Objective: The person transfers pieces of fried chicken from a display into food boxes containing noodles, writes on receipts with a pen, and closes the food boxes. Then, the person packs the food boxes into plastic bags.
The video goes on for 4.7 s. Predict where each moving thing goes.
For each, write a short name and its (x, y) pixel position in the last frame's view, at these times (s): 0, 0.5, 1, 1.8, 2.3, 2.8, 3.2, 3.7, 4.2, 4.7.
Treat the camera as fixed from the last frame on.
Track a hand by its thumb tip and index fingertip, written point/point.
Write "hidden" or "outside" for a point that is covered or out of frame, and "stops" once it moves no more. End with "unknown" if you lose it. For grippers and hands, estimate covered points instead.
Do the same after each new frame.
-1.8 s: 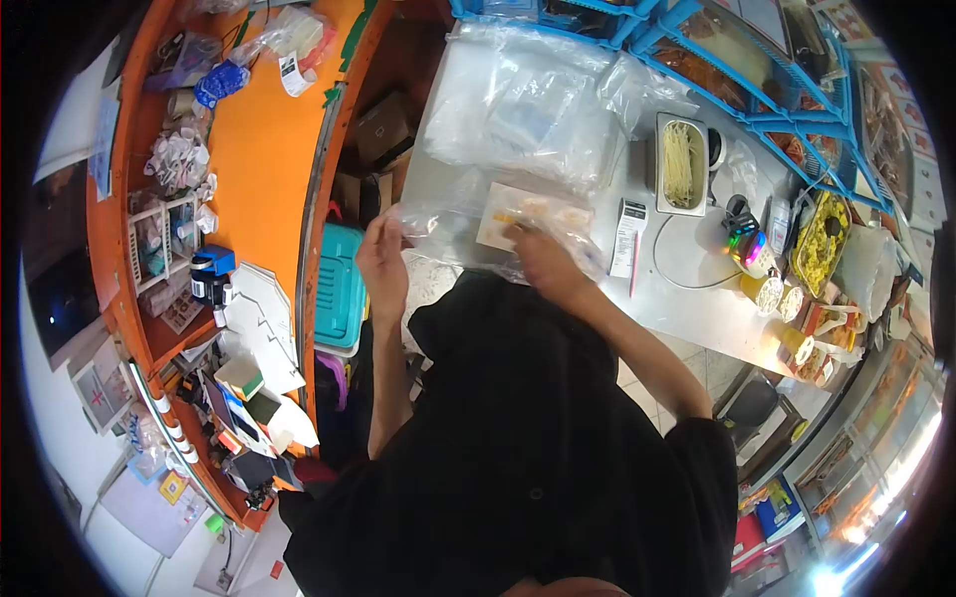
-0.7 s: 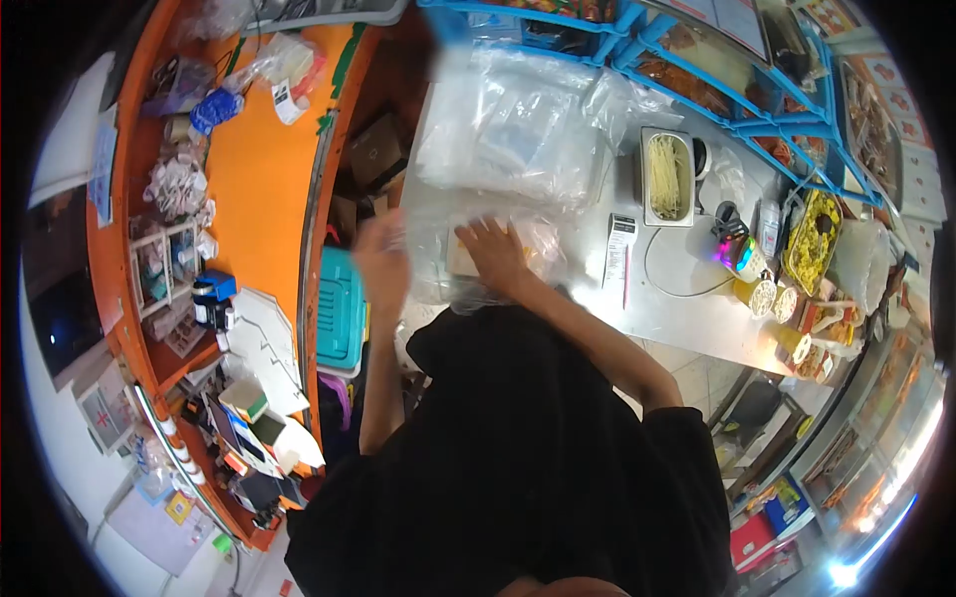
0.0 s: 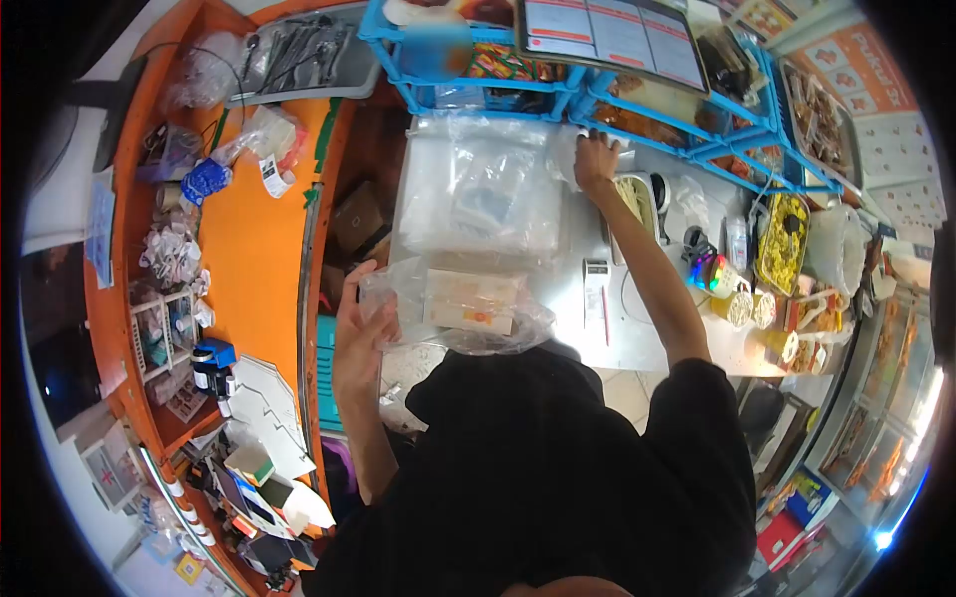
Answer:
printed paper food box: (472, 301) (472, 301) (472, 301) (464, 306) (472, 307) (498, 313) (500, 287) (489, 275) (489, 286) (487, 327)
clear plastic bag: (456, 304) (453, 305) (457, 308) (451, 308) (455, 309) (517, 314) (498, 280) (488, 268) (475, 303) (456, 320)
crumpled clear plastic wrapper: (575, 154) (600, 133) (368, 227) (359, 233) stops
left hand: (393, 308)/(372, 266) (393, 297)/(369, 253) (409, 295)/(399, 268) (360, 304)/(354, 292) (371, 319)/(362, 308) (456, 376)/(423, 301) (456, 285)/(455, 259) (491, 314)/(462, 268) (504, 306)/(479, 285) (452, 320)/(444, 300)
right hand: (578, 152)/(582, 147) (642, 160)/(637, 126) (465, 306)/(454, 298) (550, 314)/(563, 307) (563, 321)/(574, 303) (603, 328)/(625, 276) (504, 318)/(519, 252) (473, 293)/(480, 258) (466, 344)/(462, 307) (486, 336)/(473, 309)

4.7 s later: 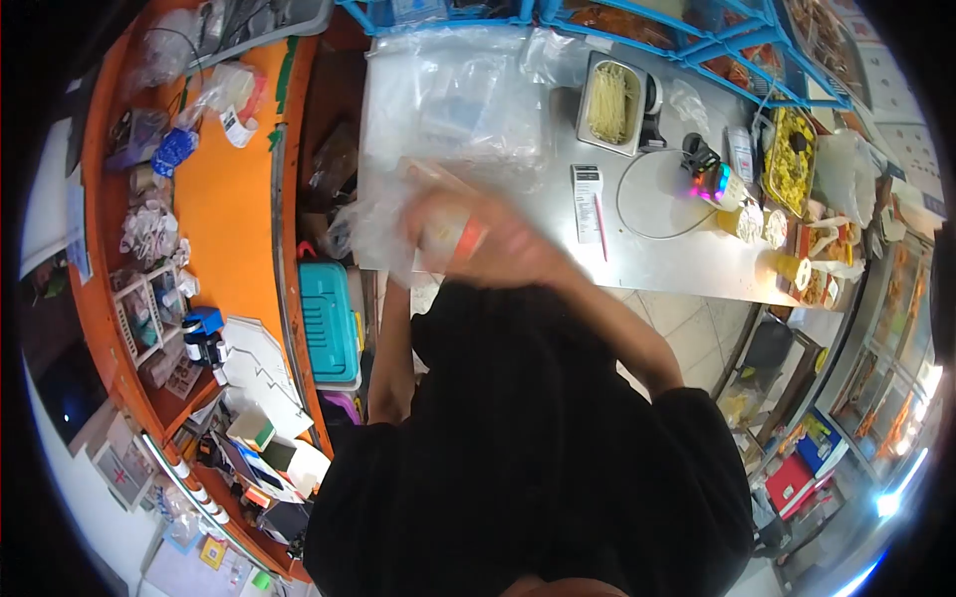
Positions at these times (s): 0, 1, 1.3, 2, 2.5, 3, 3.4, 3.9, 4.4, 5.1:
printed paper food box: (448, 227) (435, 206) (450, 205) (478, 219) (478, 208) (479, 197) (487, 190) (501, 182) (509, 181) (503, 193)
clear plastic bag: (415, 227) (409, 198) (459, 212) (483, 233) (465, 212) (476, 219) (487, 216) (483, 205) (480, 197) (472, 193)
thin yellow twist tie: hidden hidden hidden (642, 93) (638, 96) hidden hidden hidden hidden (467, 204)
left hand: (410, 226)/(405, 210) (418, 191)/(408, 173) (458, 208)/(445, 194) (481, 240)/(473, 209) (456, 225)/(452, 218) (452, 226)/(452, 215) (460, 232)/(461, 212) (458, 224)/(464, 202) (455, 217)/(465, 201) (456, 207)/(453, 196)
right hand: (445, 236)/(428, 206) (614, 123)/(618, 124) (615, 111)/(618, 112) (639, 95)/(642, 97) (632, 104)/(627, 100) (480, 223)/(480, 208) (508, 218)/(504, 200) (489, 210)/(487, 205) (485, 201)/(481, 194) (476, 220)/(481, 206)

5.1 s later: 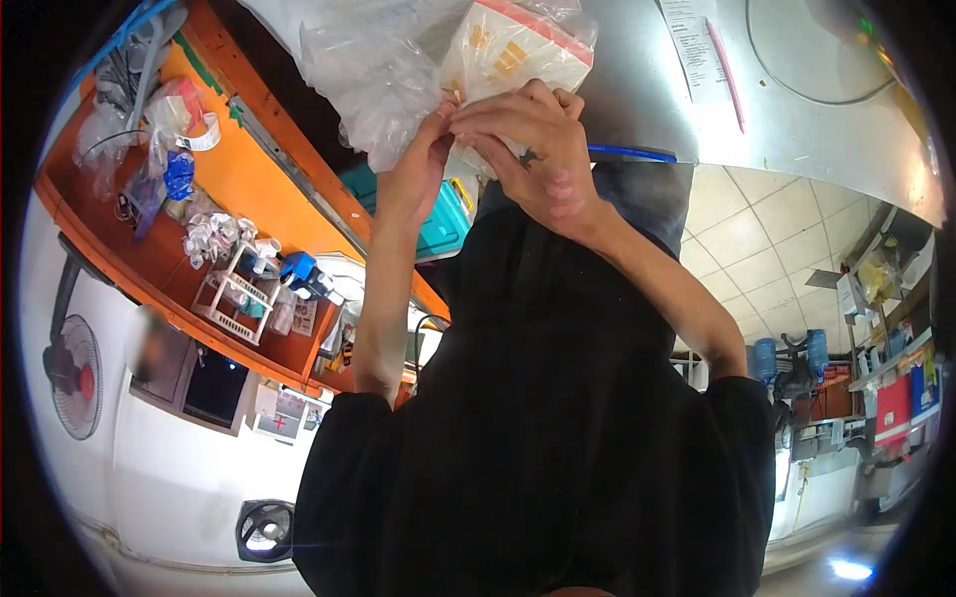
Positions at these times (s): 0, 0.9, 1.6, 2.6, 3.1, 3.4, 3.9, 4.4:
printed paper food box: (515, 57) (527, 57) (512, 57) (425, 160) stops
clear plastic bag: (456, 82) (463, 92) (489, 101) (340, 403) stops
printed receipt: (695, 45) (695, 45) (695, 45) (718, 127) (582, 240) (581, 244) (583, 225) (501, 103)
left hand: (442, 111)/(438, 89) (456, 125)/(459, 105) (490, 141)/(469, 111) (844, 190)/(858, 108) (546, 410)/(642, 239) (599, 341)/(658, 249) (595, 245)/(612, 220) (461, 137)/(458, 136)
right hand: (469, 142)/(461, 121) (475, 119)/(483, 92) (499, 116)/(506, 101) unknown

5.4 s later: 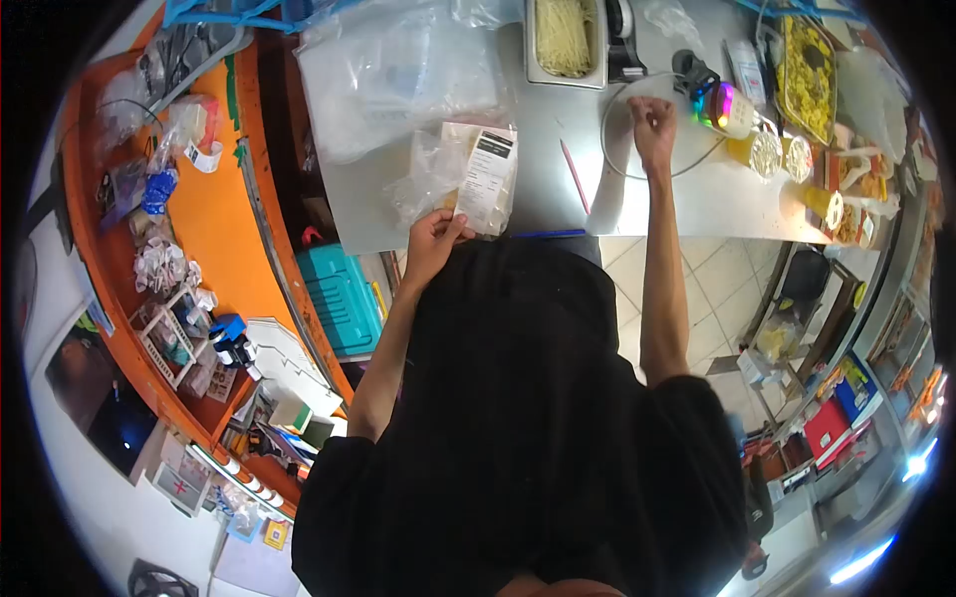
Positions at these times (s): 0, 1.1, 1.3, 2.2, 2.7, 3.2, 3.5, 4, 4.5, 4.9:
printed paper food box: (475, 176) (434, 217) (417, 219) (275, 214) (227, 221) (223, 224) (295, 191) (360, 196) (316, 195) (316, 195)
clear plastic bag: (453, 179) (372, 207) (350, 213) (259, 229) (220, 239) (219, 240) (281, 204) (344, 204) (308, 202) (308, 202)
printed receipt: (485, 176) (438, 227) (429, 230) (259, 224) (227, 224) (217, 229) (292, 195) (368, 191) (319, 190) (319, 190)
blue pen: (553, 234) (553, 234) (553, 234) (553, 234) (547, 229) (542, 225) (539, 222) (529, 103) stops
pack of small clear bags: (400, 63) (400, 63) (400, 63) (400, 63) (400, 63) (400, 63) (400, 63) (393, 58) (446, 25) (446, 25)
left hand: (462, 215)/(466, 219) (320, 204)/(325, 187) (300, 220)/(301, 202) (236, 262)/(243, 247) (212, 259)/(224, 253) (220, 262)/(226, 255) (267, 233)/(272, 225) (330, 242)/(320, 221) (251, 137)/(257, 152) (369, 117)/(350, 97)
right hand: (629, 106)/(629, 106) (482, 283)/(521, 179) (425, 281)/(445, 140) (513, 177)/(517, 151) (524, 231)/(519, 205) (540, 235)/(532, 223) (536, 216)/(523, 208) (371, 105)/(358, 97) (395, 95)/(376, 88) (389, 107)/(389, 98)

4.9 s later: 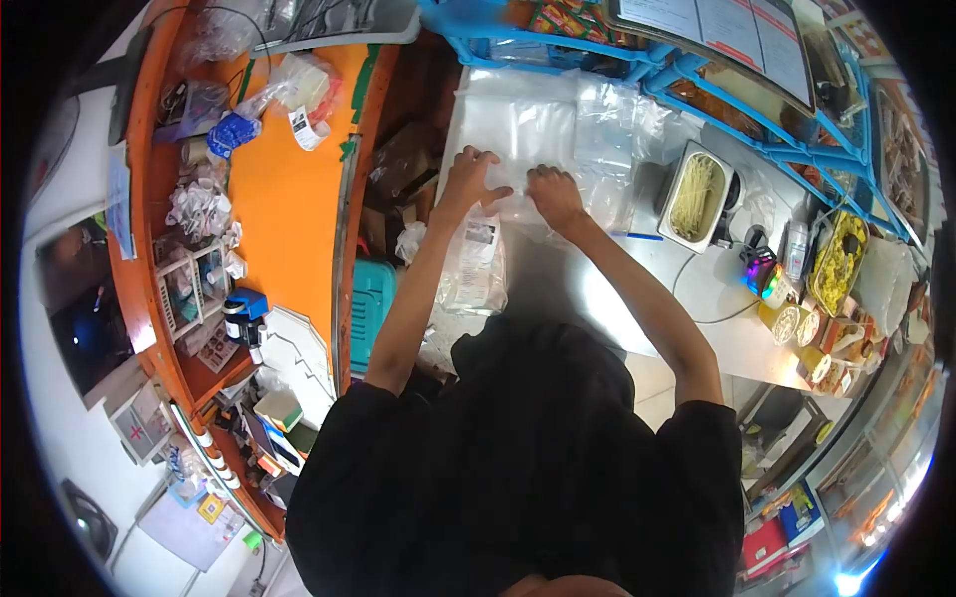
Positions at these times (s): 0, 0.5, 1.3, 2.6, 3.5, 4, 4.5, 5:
printed paper food box: (472, 266) (472, 266) (472, 266) (309, 222) (324, 195) (537, 292) (587, 302) (587, 302)
clear plastic bag: (466, 266) (466, 266) (466, 266) (291, 225) (308, 205) (516, 292) (584, 296) (584, 296)
clear plastic carrier bag: (515, 146) (599, 164) (605, 323) (642, 347) (683, 325) (678, 333) (713, 353) (748, 437)
left hand: (508, 189)/(496, 160) (507, 167)/(497, 144) (580, 313)/(588, 279) (286, 247)/(280, 259) (348, 251)/(330, 244) (386, 319)/(383, 292) (696, 383)/(695, 364) (758, 433)/(752, 393)
right hand: (530, 190)/(533, 181) (714, 156)/(697, 146) (671, 328)/(683, 303) (677, 367)/(706, 382) (685, 338)/(707, 365) (705, 330)/(715, 350) (712, 364)/(724, 376) (755, 436)/(762, 434)

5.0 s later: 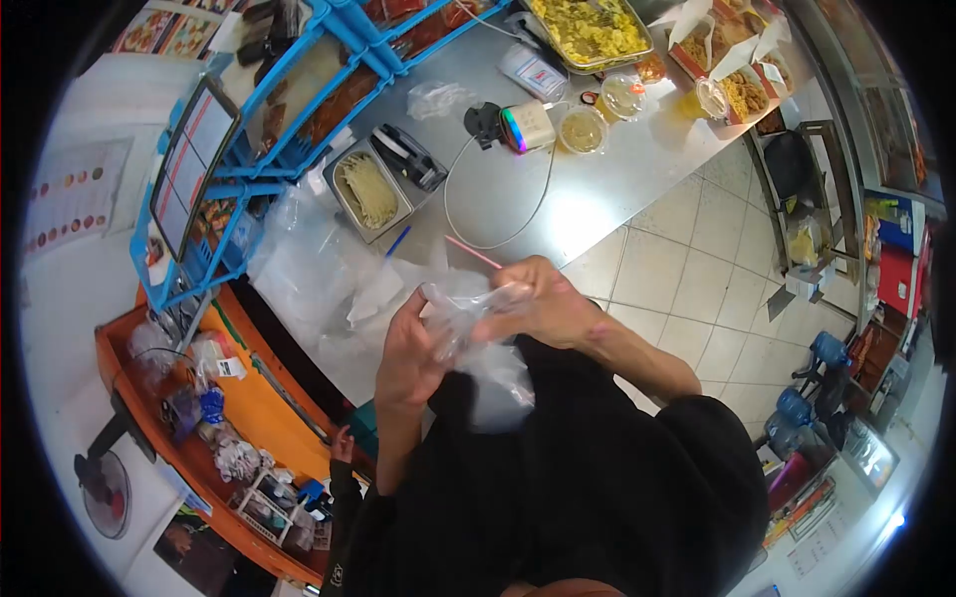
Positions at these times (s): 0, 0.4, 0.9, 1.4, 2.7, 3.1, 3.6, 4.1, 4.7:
clear plastic carrier bag: (475, 336) (482, 303) (276, 309) (291, 337) (316, 377) (313, 361) (313, 346) stops
sealed cup of yellow drink: (583, 130) (583, 130) (584, 145) (308, 363) (321, 378) (327, 348) stops
left hand: (439, 335)/(448, 290) (322, 310)/(311, 289) (225, 359)/(231, 359) (258, 349)/(246, 340) (247, 358)/(252, 355) (238, 393)/(242, 390) (176, 307)/(176, 306) (158, 319)/(160, 325) (150, 347)/(159, 343)
right hand: (479, 327)/(530, 301) (643, 278)/(653, 240) (565, 141)/(599, 121) (301, 366)/(264, 337) (314, 399)/(299, 379) (325, 370)/(318, 352) (305, 340)/(279, 303) (273, 302)/(268, 288) (243, 329)/(247, 324)

